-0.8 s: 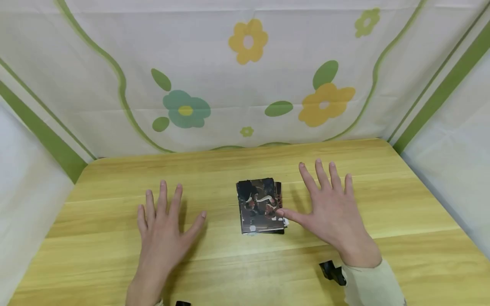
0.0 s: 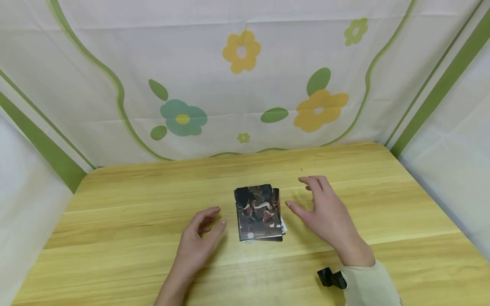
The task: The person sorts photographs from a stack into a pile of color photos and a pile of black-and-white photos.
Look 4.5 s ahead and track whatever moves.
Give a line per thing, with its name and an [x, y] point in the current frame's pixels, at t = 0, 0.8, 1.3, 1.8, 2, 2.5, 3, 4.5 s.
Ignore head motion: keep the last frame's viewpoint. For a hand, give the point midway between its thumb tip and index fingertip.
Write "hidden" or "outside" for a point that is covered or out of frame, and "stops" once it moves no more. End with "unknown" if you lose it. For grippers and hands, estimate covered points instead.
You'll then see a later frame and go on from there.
left hand: [223, 217] [234, 226] [239, 224] [241, 224] [241, 223] [241, 221] stops
right hand: [295, 192] [279, 211] [274, 215] [275, 216] [274, 214] stops

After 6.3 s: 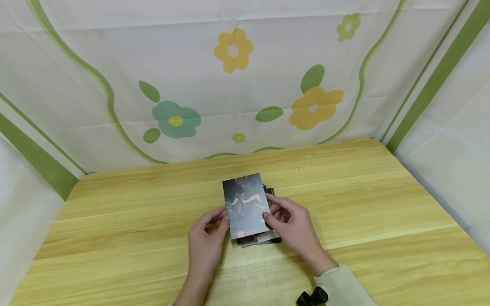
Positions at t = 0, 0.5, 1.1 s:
dark photo of figures with a white sleeve: [247, 205] [244, 204] [215, 210]
left hand: [227, 215] [223, 214] [191, 218]
right hand: [265, 207] [262, 208] [234, 215]

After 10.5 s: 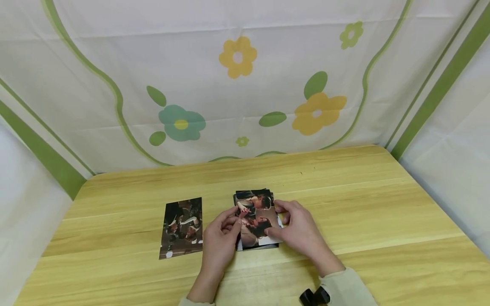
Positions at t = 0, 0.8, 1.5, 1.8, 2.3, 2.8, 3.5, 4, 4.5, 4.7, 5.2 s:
close-up color photo of two people face to face: [256, 218] [256, 216] [254, 212] [253, 210] [250, 206] [249, 206] [224, 215] [207, 218] [193, 215] [189, 217] [183, 219]
left hand: [239, 215] [238, 215] [235, 213] [232, 212] [229, 207] [227, 206] [203, 215] [183, 219] [170, 220] [165, 220] [159, 223]
right hand: [271, 218] [268, 219] [268, 213] [269, 209] [268, 205] [267, 205] [242, 219] [224, 221] [211, 219] [206, 221] [200, 228]

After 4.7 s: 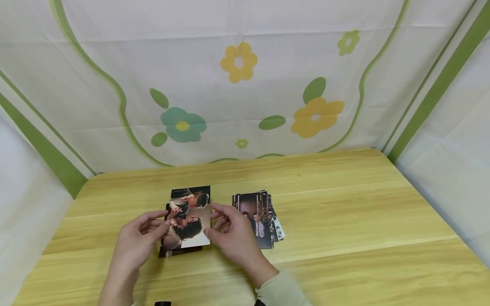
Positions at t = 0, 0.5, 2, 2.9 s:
close-up color photo of two people face to face: [189, 217] [183, 219] [182, 225] [182, 225]
left hand: [166, 219] [160, 222] [159, 228] [187, 213]
right hand: [205, 220] [200, 228] [192, 242] [218, 218]

